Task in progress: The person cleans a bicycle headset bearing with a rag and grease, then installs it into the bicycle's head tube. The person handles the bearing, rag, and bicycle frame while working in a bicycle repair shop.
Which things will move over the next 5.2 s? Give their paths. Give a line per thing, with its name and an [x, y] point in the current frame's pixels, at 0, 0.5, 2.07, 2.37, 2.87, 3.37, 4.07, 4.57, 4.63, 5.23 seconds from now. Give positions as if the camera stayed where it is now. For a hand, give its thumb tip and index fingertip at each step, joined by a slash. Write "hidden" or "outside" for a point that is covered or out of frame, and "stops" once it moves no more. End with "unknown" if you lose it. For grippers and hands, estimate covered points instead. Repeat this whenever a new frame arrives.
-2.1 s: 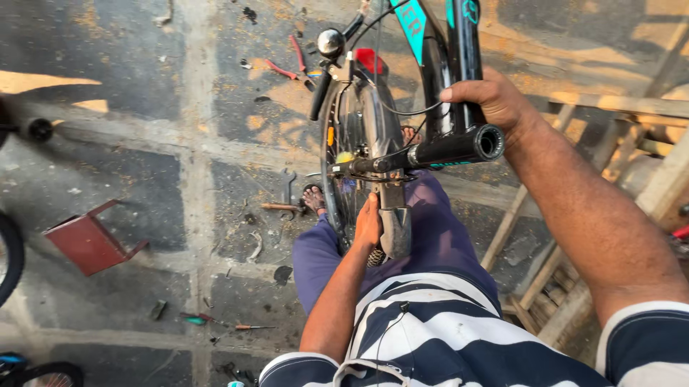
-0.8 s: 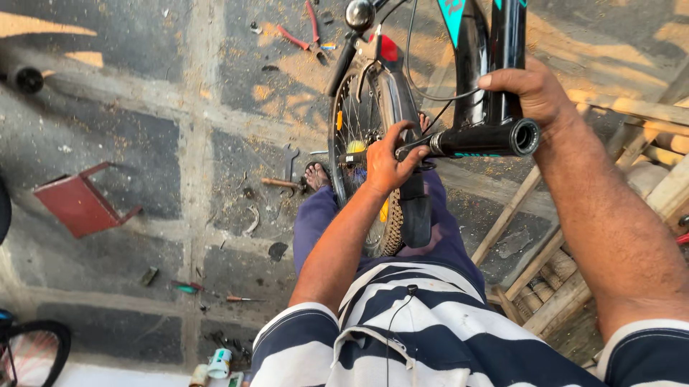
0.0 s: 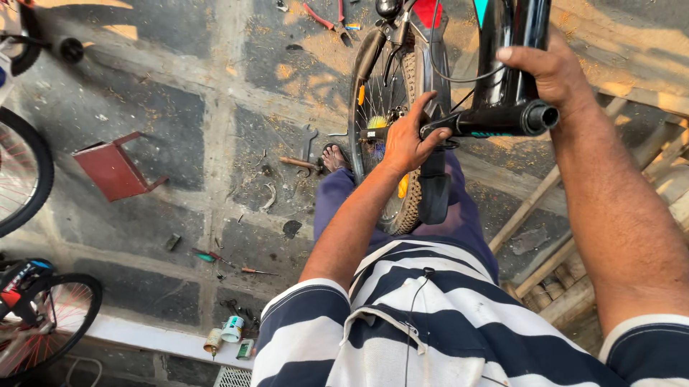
black and teal bicycle: [501, 59] outside stops
dirty grey-brown rag: hidden hidden hidden outside outside [577, 225] [650, 278] [413, 202] [401, 207] [302, 252]
left hand: [453, 131]/[432, 87] [396, 126]/[378, 101] [616, 240]/[615, 217] [612, 226]/outside [622, 221]/[624, 179] [564, 206]/[619, 200] [617, 295]/[640, 210] [419, 163]/[414, 169] [403, 165]/[406, 190] [332, 233]/[303, 228]
right hand: [496, 44]/[501, 16] [551, 158]/[566, 156] unknown

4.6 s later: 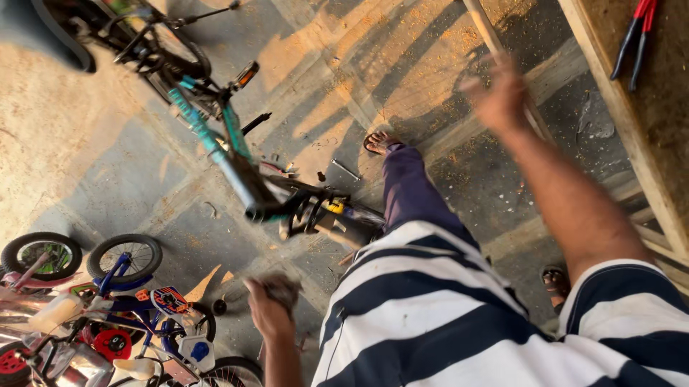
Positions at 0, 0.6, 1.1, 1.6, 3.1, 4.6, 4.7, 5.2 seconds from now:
dirty grey-brown rag: [280, 288] [304, 342] [318, 326] [330, 314] [304, 285] [329, 317] stops
headset bearing ring: hidden outside [442, 82] [274, 192] [260, 192] stops
left hand: [243, 278]/[281, 274] [314, 315]/[304, 324] [320, 309]/[310, 315] [327, 303]/[323, 306] [301, 279]/[300, 274] [320, 309]/[320, 312] stops
right hand: [455, 77]/[482, 50] outside [512, 4]/outside [294, 181]/[292, 176] [289, 184]/[264, 177] [280, 188]/[274, 165] [283, 184]/[279, 157] [278, 192]/[279, 161]

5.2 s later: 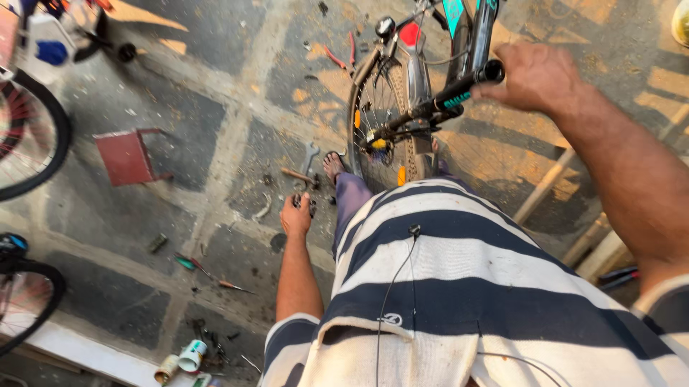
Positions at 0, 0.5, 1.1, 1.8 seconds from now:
black and teal bicycle: [468, 38] [468, 38] [469, 54] [468, 33]
dirty grey-brown rag: [303, 203] [348, 153] hidden hidden
left hand: [309, 186]/[296, 187] [351, 136]/[347, 122] [431, 82]/[423, 79] [317, 183]/[314, 182]

